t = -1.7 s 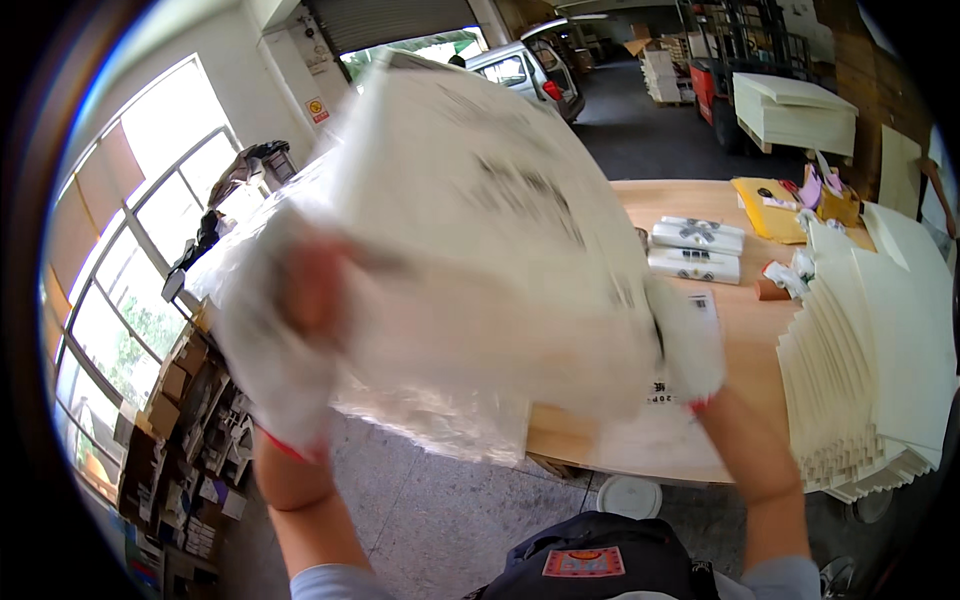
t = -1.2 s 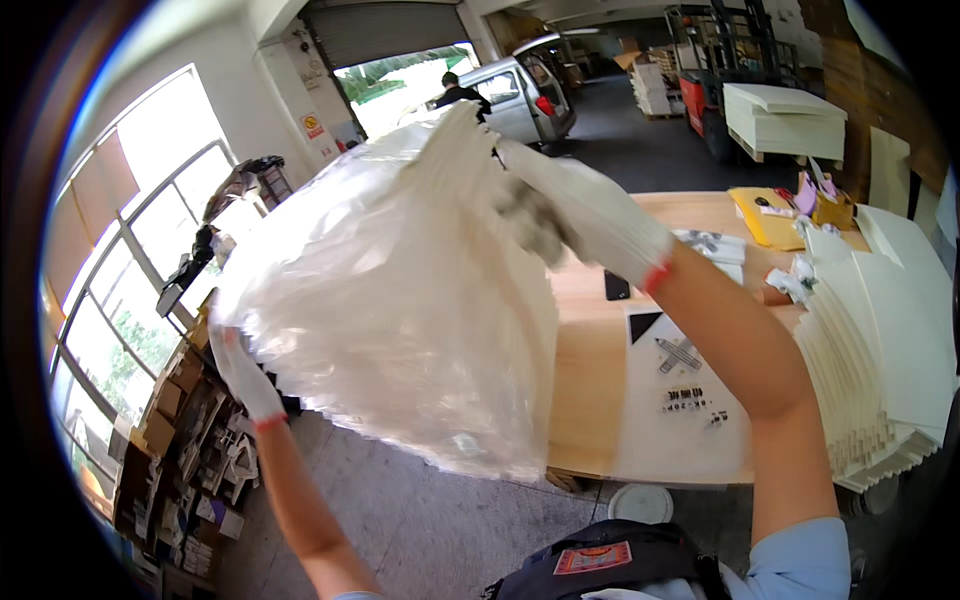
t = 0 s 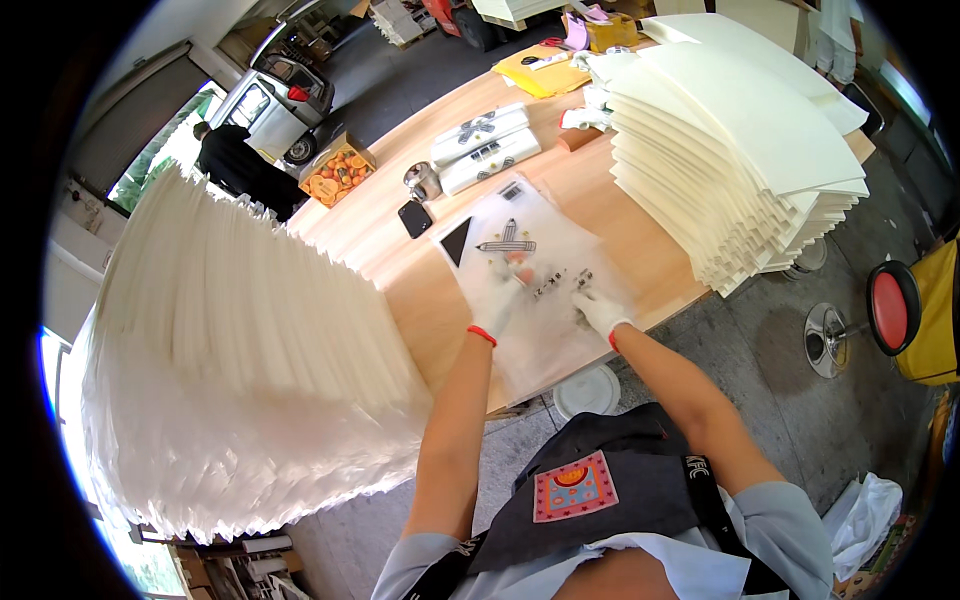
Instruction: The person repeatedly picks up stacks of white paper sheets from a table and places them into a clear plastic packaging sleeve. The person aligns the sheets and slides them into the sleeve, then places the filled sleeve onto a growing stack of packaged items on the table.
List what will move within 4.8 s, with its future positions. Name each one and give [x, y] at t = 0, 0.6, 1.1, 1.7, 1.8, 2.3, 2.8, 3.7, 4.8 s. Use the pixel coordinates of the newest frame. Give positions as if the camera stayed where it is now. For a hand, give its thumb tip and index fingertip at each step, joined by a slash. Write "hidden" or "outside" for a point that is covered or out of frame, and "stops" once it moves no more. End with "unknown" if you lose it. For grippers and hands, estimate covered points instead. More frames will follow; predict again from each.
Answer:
clear printed plastic sleeve: [533, 277] [555, 282] [539, 299] [496, 249] [492, 232] [588, 313] [561, 274] [554, 279] [543, 352]
bundle of white paper sheets: [758, 112] [758, 112] [758, 112] [758, 112] [763, 107] [747, 189] [687, 199] [615, 327] [552, 358]
left hand: [525, 267]/[522, 254] [505, 242]/[508, 229] [651, 387]/[677, 373] [508, 291]/[507, 265] [529, 268]/[531, 249] [677, 191]/[683, 191] [664, 299]/[656, 211] [599, 399]/[617, 383] [543, 470]/[539, 476]
right hand: [573, 296]/[573, 307] [620, 302]/[630, 304] [549, 307]/[548, 285] [759, 195]/[760, 164] [773, 199]/[776, 169] [719, 289]/[727, 258] [688, 261]/[687, 227] [629, 302]/[621, 299] [661, 443]/[676, 441]

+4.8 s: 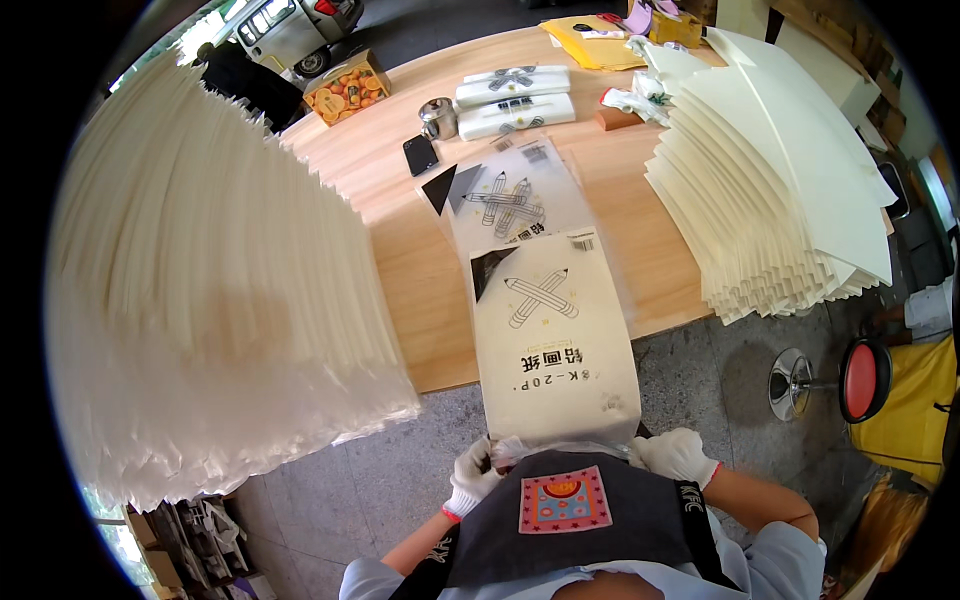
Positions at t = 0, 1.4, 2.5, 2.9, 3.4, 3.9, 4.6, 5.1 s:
clear printed plastic sleeve: [550, 337] [87, 179] hidden hidden hidden hidden hidden hidden
bundle of white paper sheets: [550, 342] [118, 92] hidden hidden hidden hidden hidden hidden
clear printed plastic sleeve: [513, 202] [513, 202] [546, 258] [551, 252] [561, 266] [635, 258] [688, 327] [706, 294]
bundle of white paper sheets: [810, 165] [810, 165] [810, 165] [810, 165] [810, 165] [810, 165] [793, 239] [730, 241]
right hand: [635, 455]/[648, 455] [397, 12]/[351, 45] [640, 346]/[629, 360] [617, 330]/[606, 344] [619, 308]/[627, 316] [602, 297]/[608, 295] [786, 310]/[809, 281] [728, 311]/[740, 283]

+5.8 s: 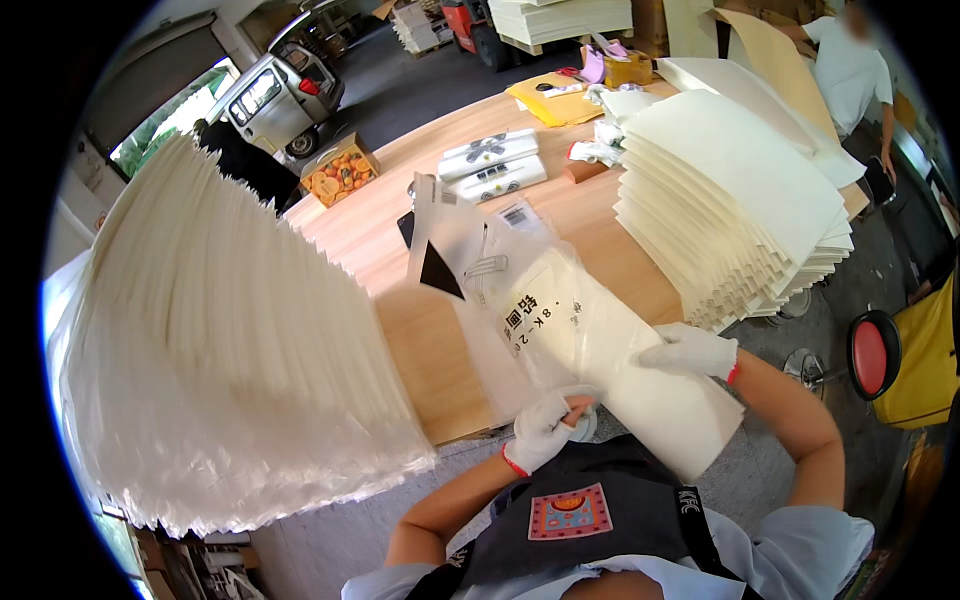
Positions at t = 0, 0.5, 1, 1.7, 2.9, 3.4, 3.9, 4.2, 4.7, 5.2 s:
clear printed plastic sleeve: [510, 300] [525, 296] [537, 334] [556, 350] [97, 280] hidden hidden hidden hidden hidden
bundle of white paper sheets: [622, 360] [543, 325] [553, 376] [554, 337] [90, 276] hidden hidden hidden hidden hidden
clear printed plastic sleeve: [518, 232] [518, 232] [518, 232] [518, 232] [518, 232] [518, 232] [535, 304] [548, 296] [592, 298] [636, 304]
left hand: [583, 410]/[591, 382] [589, 359]/[596, 347] [495, 402]/[488, 408] [508, 478]/[503, 476] unknown
right hand: [640, 361]/[631, 351] [580, 402]/[573, 365] [623, 376]/[635, 376] [663, 433]/[670, 435] [99, 192]/[127, 215] [600, 276]/[596, 299] [622, 372]/[618, 387] [562, 318]/[557, 327] [569, 322]/[571, 318] [756, 293]/[765, 267]

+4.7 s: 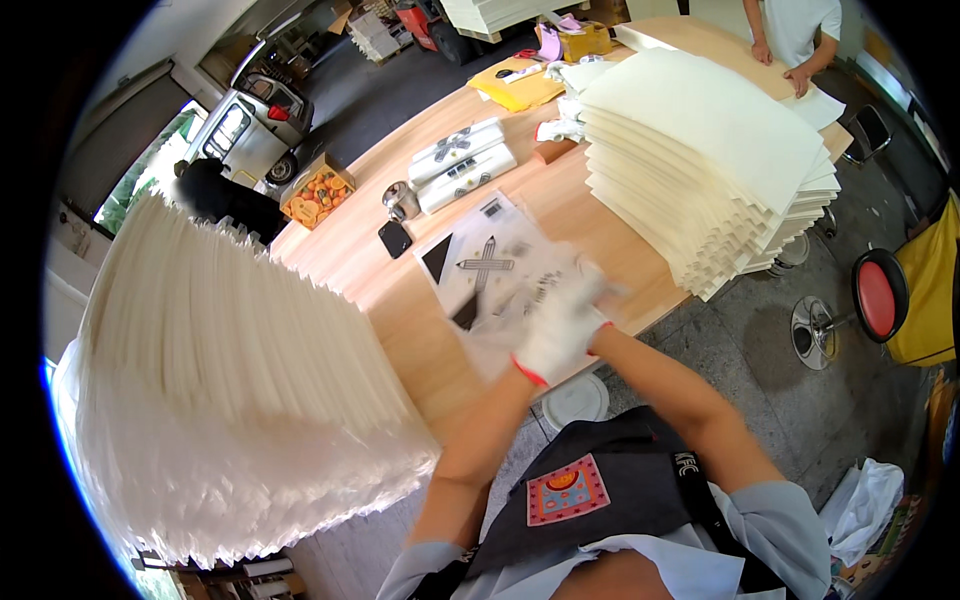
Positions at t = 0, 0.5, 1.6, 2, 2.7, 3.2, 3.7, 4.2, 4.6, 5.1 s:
clear printed plastic sleeve: [525, 300] [540, 300] [562, 305] [521, 311] [522, 315] [524, 365] [513, 356] [518, 360] [526, 350] [117, 264]
bundle of white paper sheets: [713, 120] [713, 120] [679, 246] [642, 354] [550, 315] [546, 366] [534, 344] [525, 343] [544, 331] [68, 266]
left hand: [604, 311]/[611, 291] [612, 277]/[617, 274] [631, 328]/[620, 263] [606, 403]/[614, 354] [589, 372]/[594, 353] [515, 452]/[512, 458] [510, 439]/[506, 448] [494, 448]/[503, 449] [502, 360]/[504, 363] unknown
right hand: [553, 309]/[556, 304] [736, 253]/[742, 224] [667, 312]/[671, 283] [646, 355]/[647, 340] [586, 393]/[583, 359] [642, 424]/[658, 422] [642, 388]/[648, 387] [602, 357]/[596, 361] [617, 377]/[606, 381] [182, 175]/[195, 212]

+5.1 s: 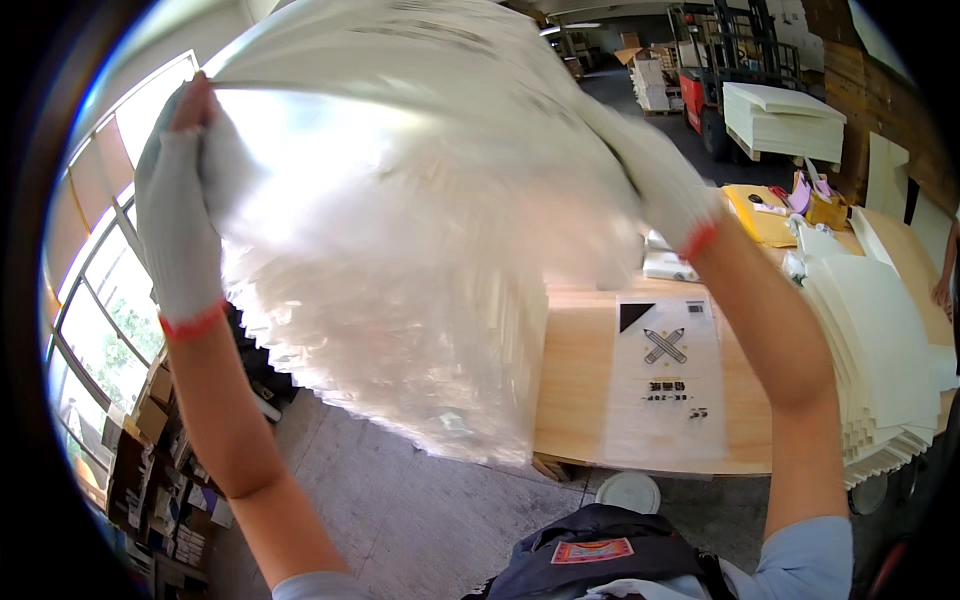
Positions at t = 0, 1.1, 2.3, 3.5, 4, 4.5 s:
clear printed plastic sleeve: [666, 382] [702, 354] [736, 362] [813, 383] [771, 391] [762, 389]
bundle of white paper sheets: [885, 337] [885, 337] [885, 337] [895, 353] [815, 400] [803, 399]
left hand: [181, 109]/[214, 90] [666, 437]/[661, 435] [680, 359]/[685, 352] [786, 412]/[796, 401] [759, 364]/[766, 363] [726, 363]/[730, 338]
right hand: [582, 104]/[565, 136] [714, 489]/[700, 500] [719, 461]/[724, 468] [879, 432]/[886, 423] [851, 457]/[869, 440] [788, 471]/[796, 463]

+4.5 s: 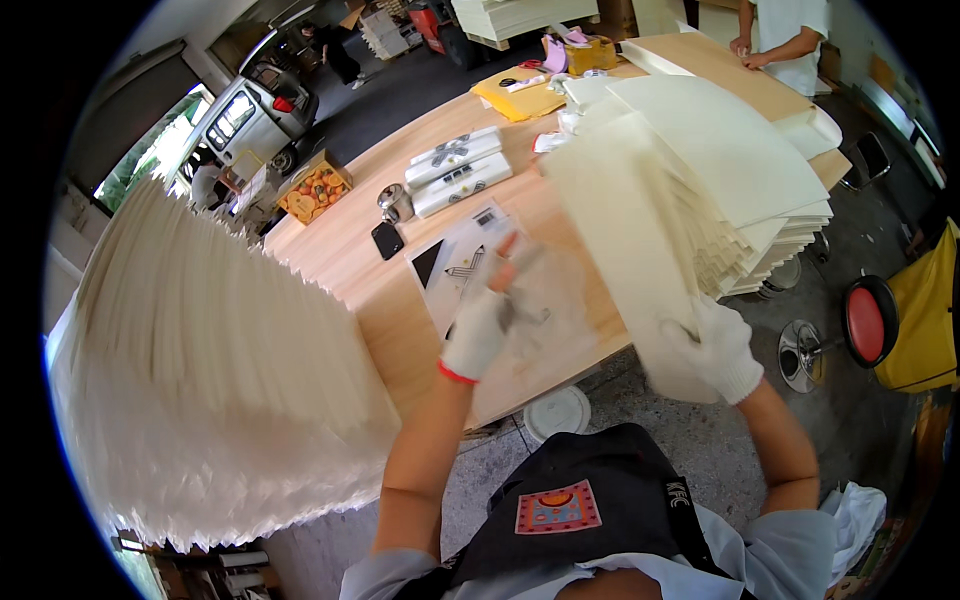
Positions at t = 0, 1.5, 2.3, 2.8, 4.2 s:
clear printed plastic sleeve: [533, 307] [541, 373] [495, 354] [521, 356] [63, 310]
bundle of white paper sheets: [638, 247] [538, 372] [492, 342] [517, 343] hidden
left hand: [518, 270]/[513, 238] [499, 447]/[489, 454] [488, 460]/[481, 454] [471, 454]/[477, 454] [197, 551]/[188, 548]
right hand: [672, 328]/[676, 314] [629, 435]/[643, 434] [562, 354]/[558, 356] [599, 401]/[593, 392] [194, 162]/[223, 213]

